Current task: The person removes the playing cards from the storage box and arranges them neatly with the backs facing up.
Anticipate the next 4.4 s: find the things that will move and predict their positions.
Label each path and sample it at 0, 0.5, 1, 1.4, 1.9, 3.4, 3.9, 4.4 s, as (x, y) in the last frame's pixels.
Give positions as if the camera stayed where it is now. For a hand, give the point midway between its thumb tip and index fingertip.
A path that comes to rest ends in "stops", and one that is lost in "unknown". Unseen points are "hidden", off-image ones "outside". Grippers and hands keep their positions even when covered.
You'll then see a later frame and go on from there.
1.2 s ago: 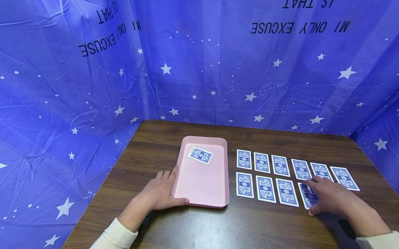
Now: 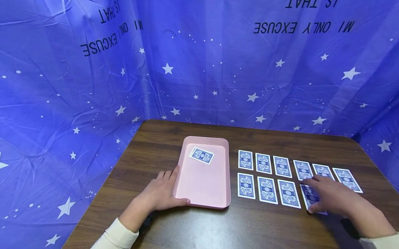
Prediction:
right hand: (306, 198) (291, 181) (265, 171) (250, 166) (237, 161) (206, 156) (204, 156) (201, 156)

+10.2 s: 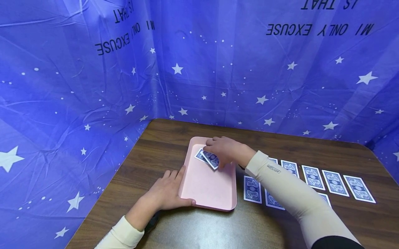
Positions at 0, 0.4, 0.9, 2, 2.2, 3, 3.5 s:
blue-backed playing card: (212, 159) (215, 161) (228, 160) (277, 170) (290, 175) (335, 198) (345, 205)
right hand: (211, 161) (214, 161) (226, 162) (275, 171) (286, 176) (333, 201) (344, 208)

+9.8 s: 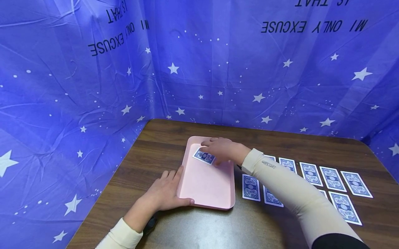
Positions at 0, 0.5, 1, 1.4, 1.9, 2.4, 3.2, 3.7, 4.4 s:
blue-backed playing card: (204, 156) (204, 156) (204, 156) (204, 156) (204, 156) (204, 156) (207, 157) (214, 157) (232, 159)
right hand: (206, 158) (204, 159) (203, 160) (204, 161) (205, 160) (204, 160) (207, 158) (214, 157) (231, 160)

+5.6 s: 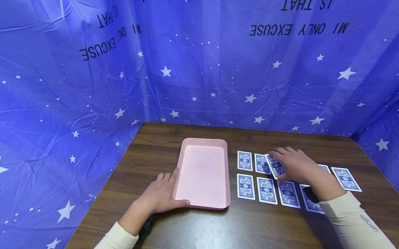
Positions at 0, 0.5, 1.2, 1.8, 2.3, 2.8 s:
blue-backed playing card: (276, 166) (305, 178) (343, 192) (361, 204) (362, 206) hidden
right hand: (273, 168) (301, 180) (342, 195) (361, 207) (362, 211) unknown

